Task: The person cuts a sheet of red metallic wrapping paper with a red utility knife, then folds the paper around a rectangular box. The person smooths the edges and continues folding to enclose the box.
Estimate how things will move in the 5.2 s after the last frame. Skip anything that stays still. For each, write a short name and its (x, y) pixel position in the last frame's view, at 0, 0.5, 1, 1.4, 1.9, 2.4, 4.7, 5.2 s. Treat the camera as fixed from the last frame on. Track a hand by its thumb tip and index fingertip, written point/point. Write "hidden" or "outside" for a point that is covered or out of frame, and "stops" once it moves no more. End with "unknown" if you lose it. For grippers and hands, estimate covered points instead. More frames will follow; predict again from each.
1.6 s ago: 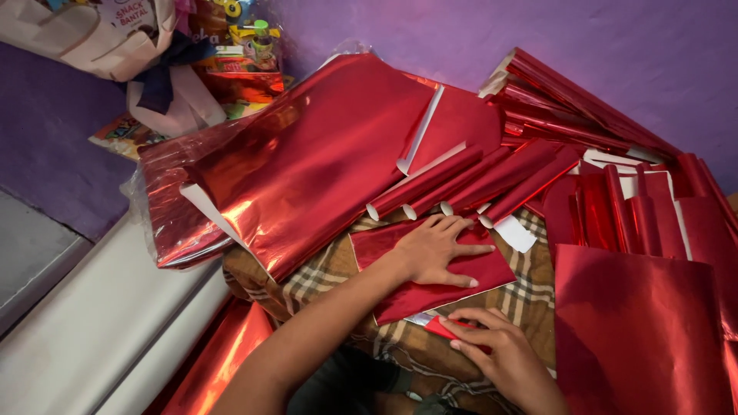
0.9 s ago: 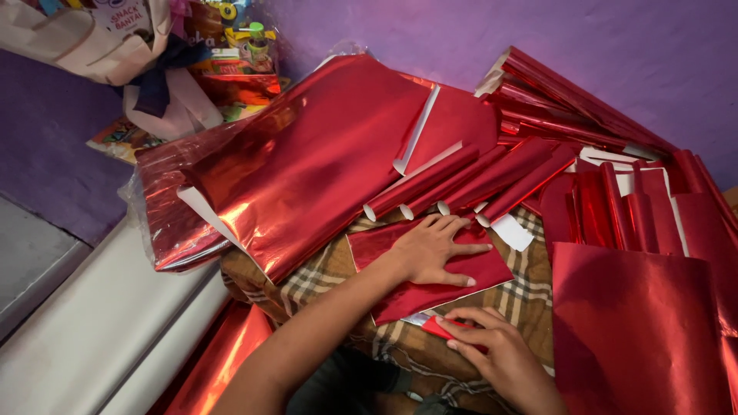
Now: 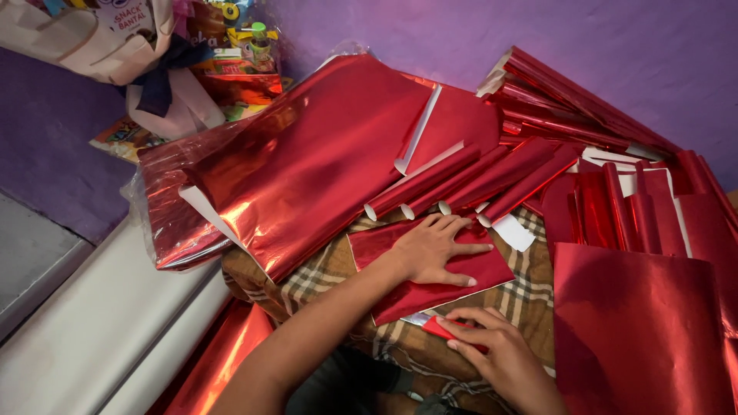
right hand: (455, 342)/(438, 321) (455, 343)/(439, 321) (456, 344)/(439, 323) (451, 345)/(431, 318) (449, 341)/(436, 321) (451, 340)/(436, 321) (435, 324)/(436, 323) (433, 328)/(433, 321)

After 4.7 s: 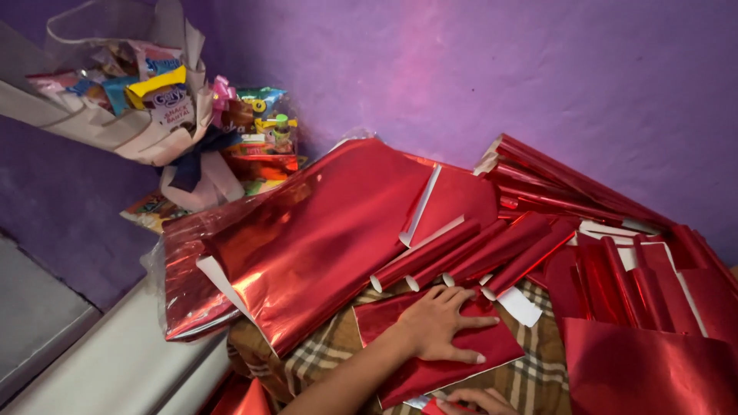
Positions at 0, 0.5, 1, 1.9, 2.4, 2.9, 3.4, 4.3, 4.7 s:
right hand: (442, 409)/(443, 408) (441, 414)/(440, 406) (439, 413)/(439, 407) outside/(434, 404) outside/(429, 403) outside/(429, 407) outside/(429, 410) stops

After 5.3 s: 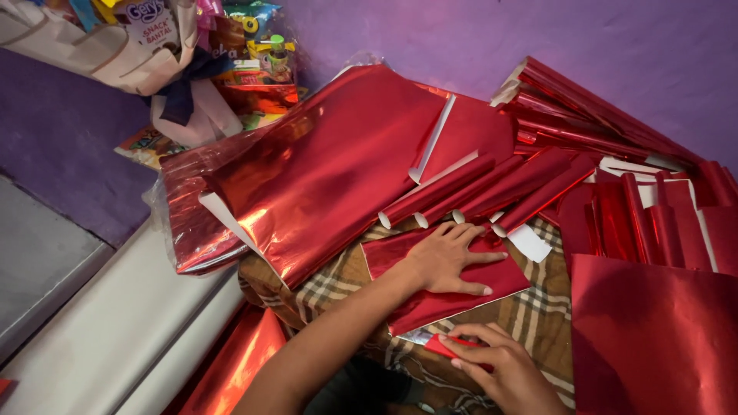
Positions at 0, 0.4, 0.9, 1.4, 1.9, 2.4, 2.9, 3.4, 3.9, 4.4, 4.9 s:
red utility knife: (439, 344) (439, 343) (440, 345) (440, 344) (452, 351) (540, 327) (609, 335) stops
small folded red metallic paper: (444, 277) (443, 277) (443, 277) (443, 276) (444, 276) (440, 278) (462, 295) (494, 310) (528, 294) (503, 268) (512, 180)
left hand: (491, 292)/(507, 253) (491, 292)/(507, 254) (492, 293)/(507, 254) (493, 293)/(506, 254) (493, 292)/(507, 254) (494, 292)/(510, 251) (524, 301)/(533, 246) (513, 256)/(536, 235) (500, 271)/(500, 257) (473, 268)/(477, 268) (465, 200)/(450, 163)
right hand: (461, 361)/(435, 338) (461, 362)/(436, 339) (464, 362)/(439, 342) (460, 359)/(438, 341) (472, 367)/(449, 345) (550, 341)/(534, 316) (511, 331)/(550, 293) (505, 312)/(545, 288) (565, 318)/(597, 290) (538, 301)/(571, 274) (520, 234)/(519, 213)

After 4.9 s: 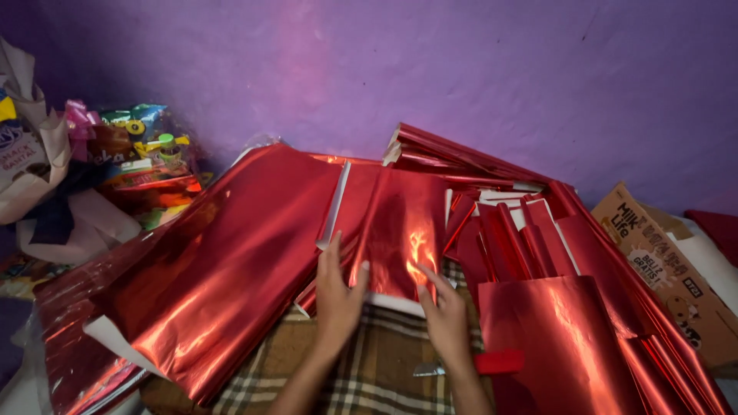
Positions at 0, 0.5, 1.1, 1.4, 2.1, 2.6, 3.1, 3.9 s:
red utility knife: (482, 364) (482, 364) (474, 313) (468, 307) (471, 289) stops
small folded red metallic paper: (402, 236) (375, 214) (375, 216) (376, 217) (386, 222) stops
large red metallic paper sheet: (556, 355) (556, 355) (556, 355) (556, 355) (556, 355) (568, 373) (586, 384) (637, 378)
left hand: (365, 264)/(345, 233) (394, 278)/(373, 246) (381, 269)/(372, 242) (381, 271)/(374, 245) (417, 280)/(404, 254) (491, 360)/(489, 338) (500, 372)/(487, 341) (532, 378)/(521, 346)
right hand: (419, 283)/(416, 263) (425, 293)/(424, 273) (463, 320)/(470, 289) (461, 279)/(476, 268) (465, 350)/(468, 316) (498, 382)/(513, 338) (530, 379)/(537, 340) outside

